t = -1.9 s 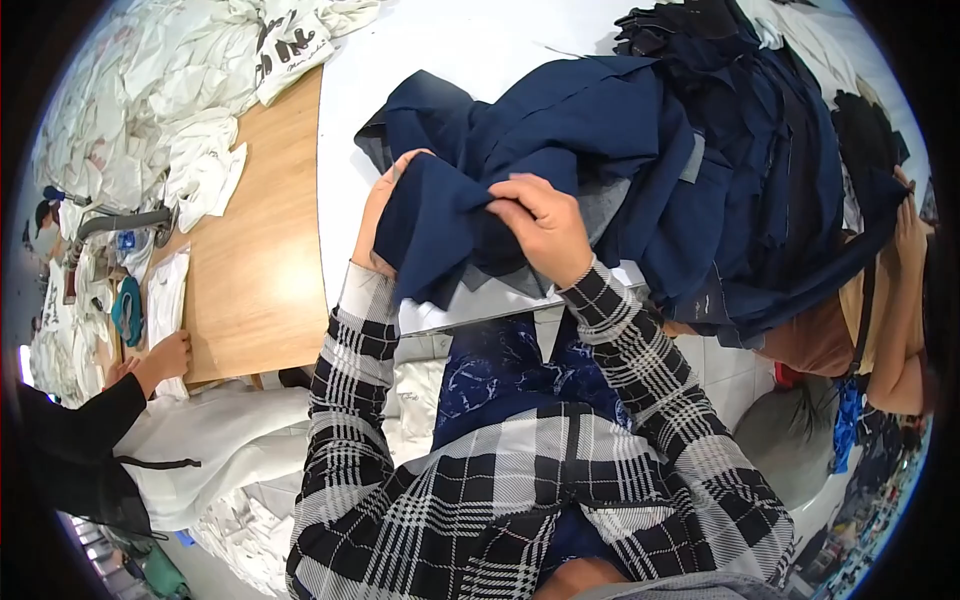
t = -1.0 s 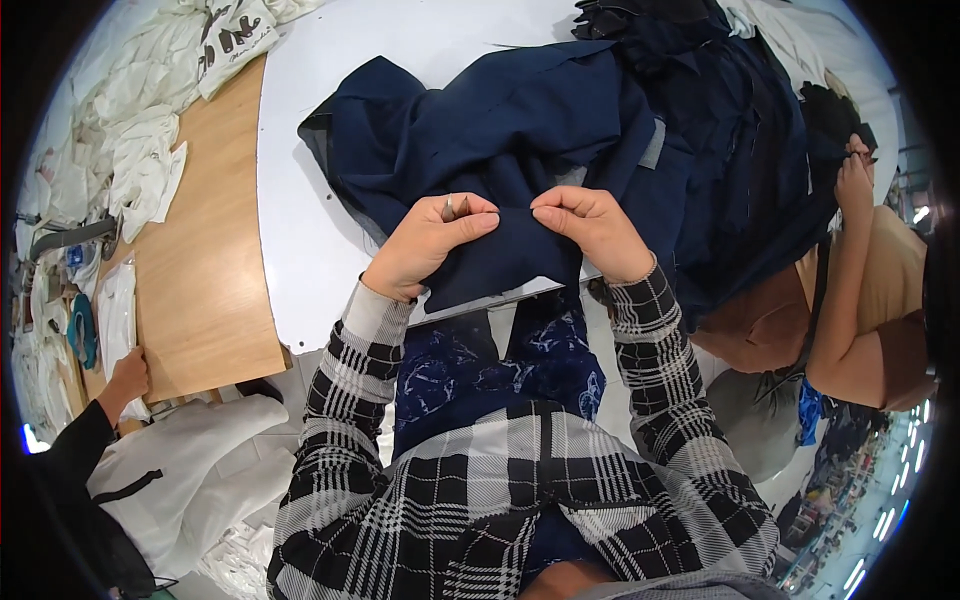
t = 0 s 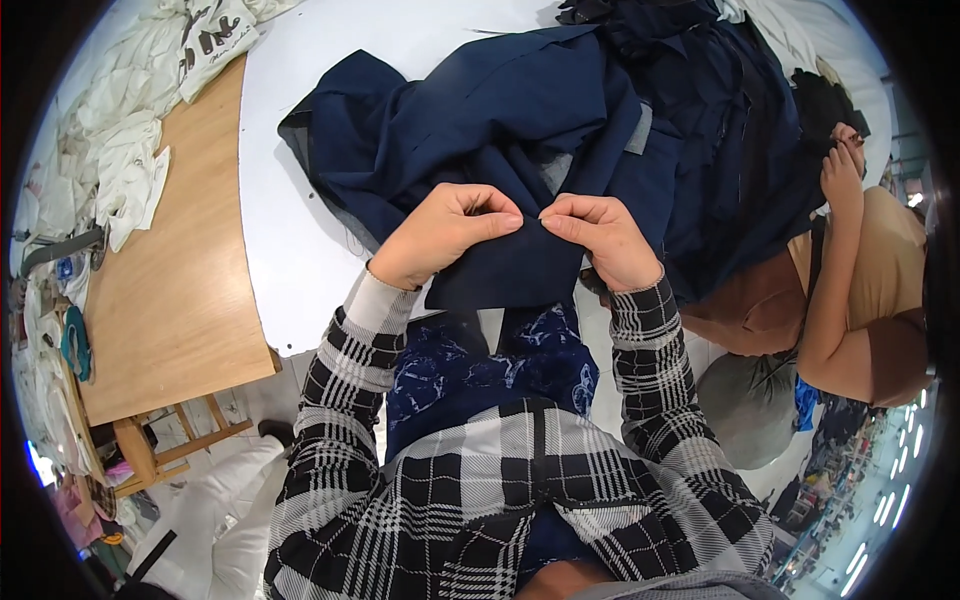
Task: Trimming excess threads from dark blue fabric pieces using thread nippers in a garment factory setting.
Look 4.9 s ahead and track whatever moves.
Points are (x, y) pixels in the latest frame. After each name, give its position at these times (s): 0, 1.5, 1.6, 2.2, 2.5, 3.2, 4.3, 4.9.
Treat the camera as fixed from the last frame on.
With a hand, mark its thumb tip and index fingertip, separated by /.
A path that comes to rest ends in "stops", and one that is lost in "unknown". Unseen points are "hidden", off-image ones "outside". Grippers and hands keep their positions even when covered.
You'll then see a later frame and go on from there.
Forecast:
metal thread nippers: hidden (475, 278) (473, 278) (471, 277) (469, 277) hidden (492, 285) (495, 287)
left hand: (519, 220)/(520, 223) (528, 226)/(529, 233) (528, 226)/(529, 233) (527, 234)/(527, 227) (526, 233)/(526, 226) (563, 261)/(571, 243) (542, 229)/(540, 237) (543, 229)/(540, 238)

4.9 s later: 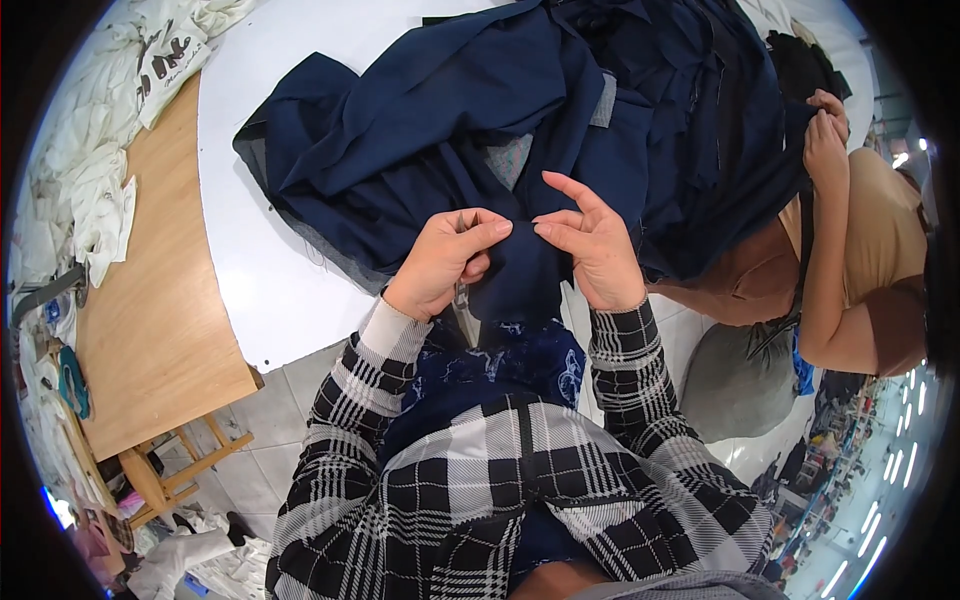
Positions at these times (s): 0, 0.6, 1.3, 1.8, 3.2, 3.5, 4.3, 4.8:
navy blue fabric piece: (427, 145) (426, 148) (427, 151) (442, 127) (453, 128) (450, 129) (441, 131) (438, 132)
metal thread nippers: (461, 286) (462, 287) (463, 290) hidden (410, 261) stops
left hand: (505, 222)/(504, 230) (506, 221)/(505, 229) (508, 225)/(506, 233) (474, 217)/(476, 222) (404, 202)/(432, 205) (403, 201)/(431, 206) stops
right hand: (544, 226)/(547, 178) (545, 226)/(548, 178) (544, 232)/(546, 180) (495, 220)/(494, 186) (467, 233)/(466, 213) (467, 233)/(465, 214) unknown

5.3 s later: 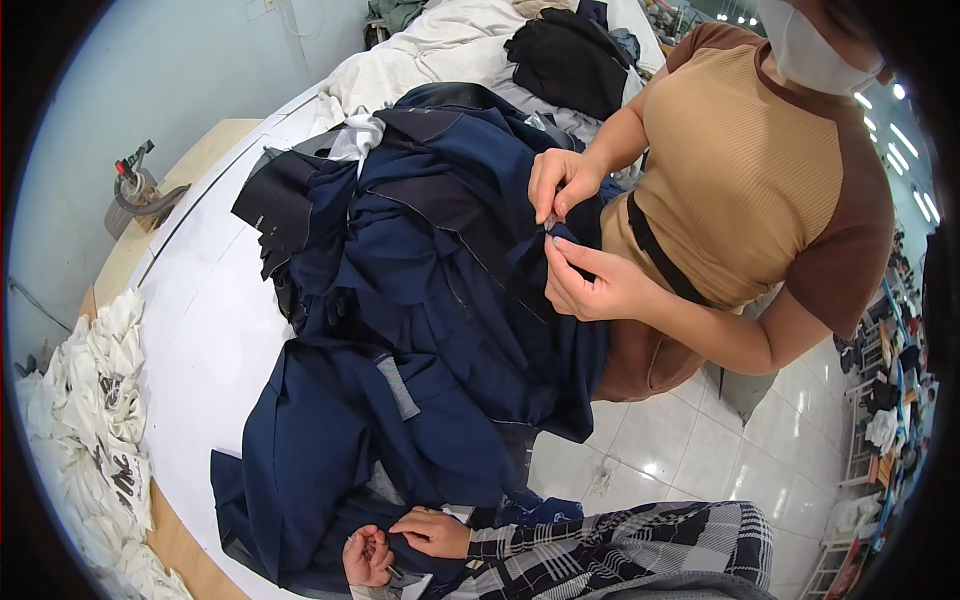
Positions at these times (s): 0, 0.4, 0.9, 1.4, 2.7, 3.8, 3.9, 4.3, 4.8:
navy blue fabric piece: (334, 465) (335, 465) (333, 465) (318, 473) (316, 494) (329, 512) stops
metal thread nippers: (387, 567) (388, 567) hidden hidden hidden (363, 593) (363, 587) hidden hidden
left hand: (351, 532)/(370, 526) (352, 531)/(370, 526) (354, 537)/(369, 526) (231, 534)/(222, 523) (318, 550)/(308, 542) (368, 581)/(359, 574) (366, 578)/(356, 571) (365, 572)/(355, 566) (381, 569)/(368, 562)
right hand: (405, 534)/(393, 527) (409, 536)/(394, 528) (407, 535)/(393, 529) (543, 422)/(536, 406) (482, 435)/(468, 421) unknown

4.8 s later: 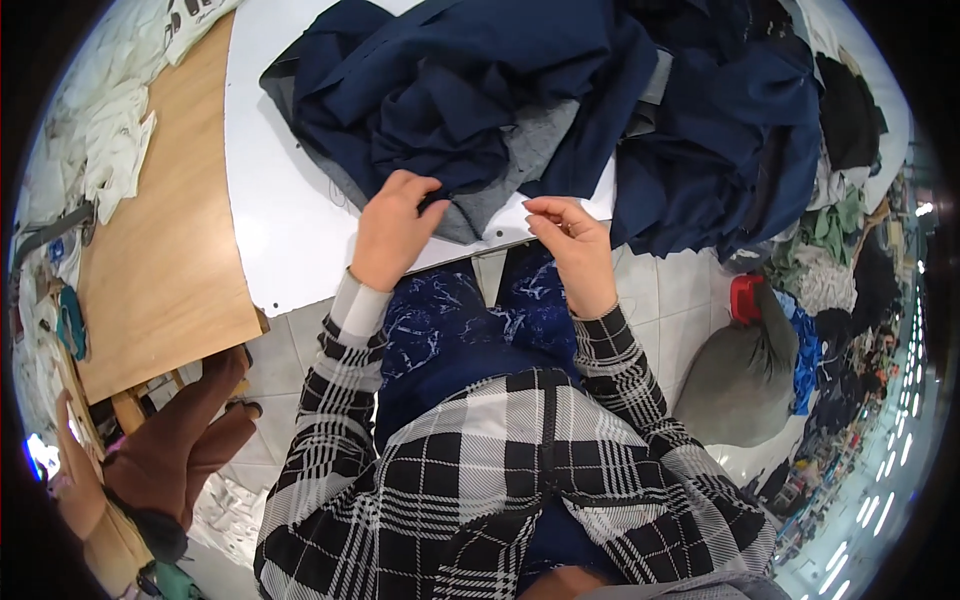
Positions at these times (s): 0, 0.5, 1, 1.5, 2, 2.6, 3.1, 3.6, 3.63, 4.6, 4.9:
navy blue fabric piece: (450, 105) (447, 107) (451, 112) (458, 123) (457, 125) (479, 125) (443, 99) (456, 86) (453, 84) (416, 94) (414, 81)
metal thread nippers: hidden hidden hidden (402, 205) (340, 158) (285, 118) (258, 37) hidden hidden hidden hidden
left hand: (441, 202)/(433, 184) (432, 196)/(430, 183) (412, 157)/(415, 165) (438, 154)/(442, 163) (494, 155)/(520, 160) (297, 108)/(299, 97) outside (286, 105)/(278, 98) (271, 132)/(263, 125) (264, 239)/(251, 240) (264, 240)/(248, 239)
right hand: (533, 220)/(528, 207) (510, 168)/(503, 142) (526, 151)/(528, 141) (475, 221)/(486, 200) (508, 219)/(498, 194) (624, 198)/(614, 179) (535, 165)/(529, 147) (572, 131)/(565, 114) (574, 127)/(566, 106) (285, 107)/(284, 94) (275, 184)/(263, 160)

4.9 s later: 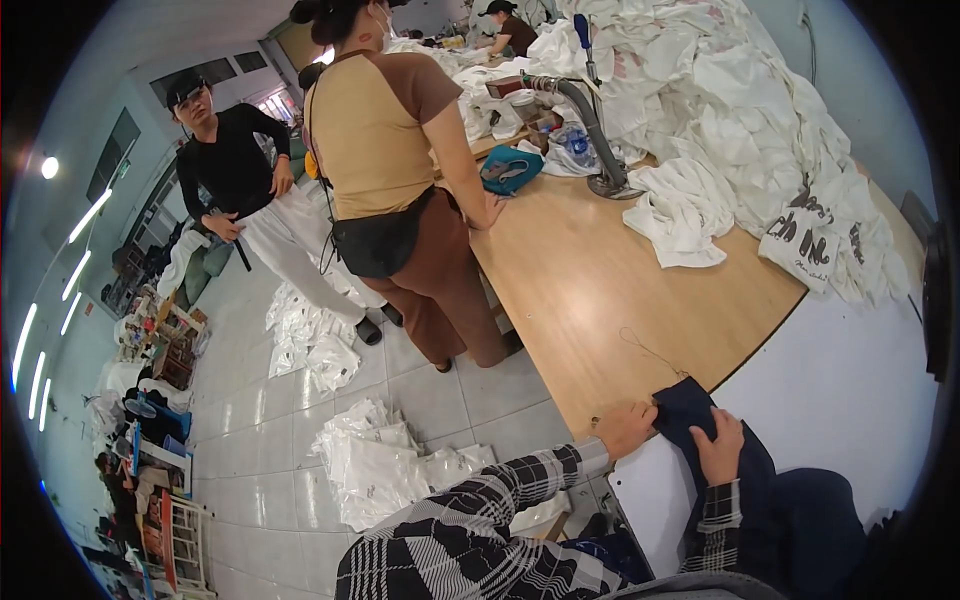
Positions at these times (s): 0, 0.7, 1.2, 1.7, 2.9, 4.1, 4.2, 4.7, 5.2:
navy blue fabric piece: (780, 507) (781, 534) (768, 557) (768, 561) (763, 570) (761, 568) (764, 569) (768, 559) (765, 573)
metal thread nippers: hidden hidden hidden (648, 481) (628, 487) hidden hidden hidden hidden
left hand: (651, 428)/(651, 413) (641, 420)/(639, 415) (691, 471)/(691, 463) (694, 453)/(693, 458) (657, 494)/(691, 463) (721, 498)/(716, 486) (725, 526)/(717, 515) (704, 599)/(718, 593) outside
right hand: (698, 430)/(714, 412) (724, 460)/(727, 456) (700, 523)/(704, 517) (662, 524)/(687, 518) (699, 480)/(702, 473) (712, 553)/(723, 538) (706, 560)/(716, 540) outside outside

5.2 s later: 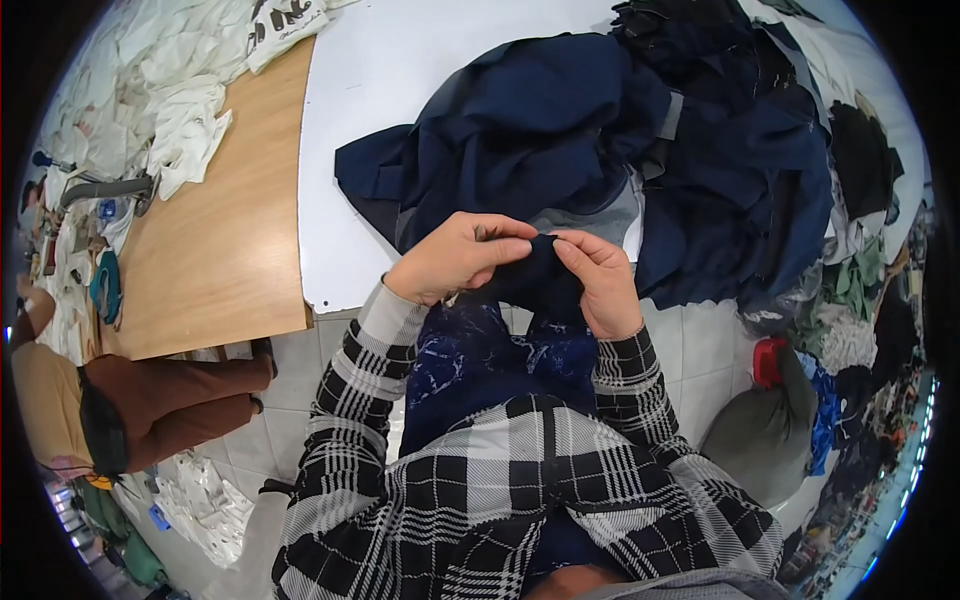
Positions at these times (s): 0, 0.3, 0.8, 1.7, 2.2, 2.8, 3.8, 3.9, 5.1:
navy blue fabric piece: (510, 157) (514, 158) (523, 160) (524, 165) stops
metal thread nippers: hidden (485, 258) (497, 261) (501, 274) (488, 245) (544, 293) stops
left hand: (525, 248)/(528, 244) (545, 243)/(545, 245) (547, 232)/(545, 234) (545, 244)/(544, 249) (519, 241)/(508, 202) (571, 272)/(570, 279) (571, 264)/(571, 274) stops
right hand: (563, 243)/(550, 234) (577, 247)/(563, 239) (589, 250)/(576, 241) (583, 259)/(571, 251) stops

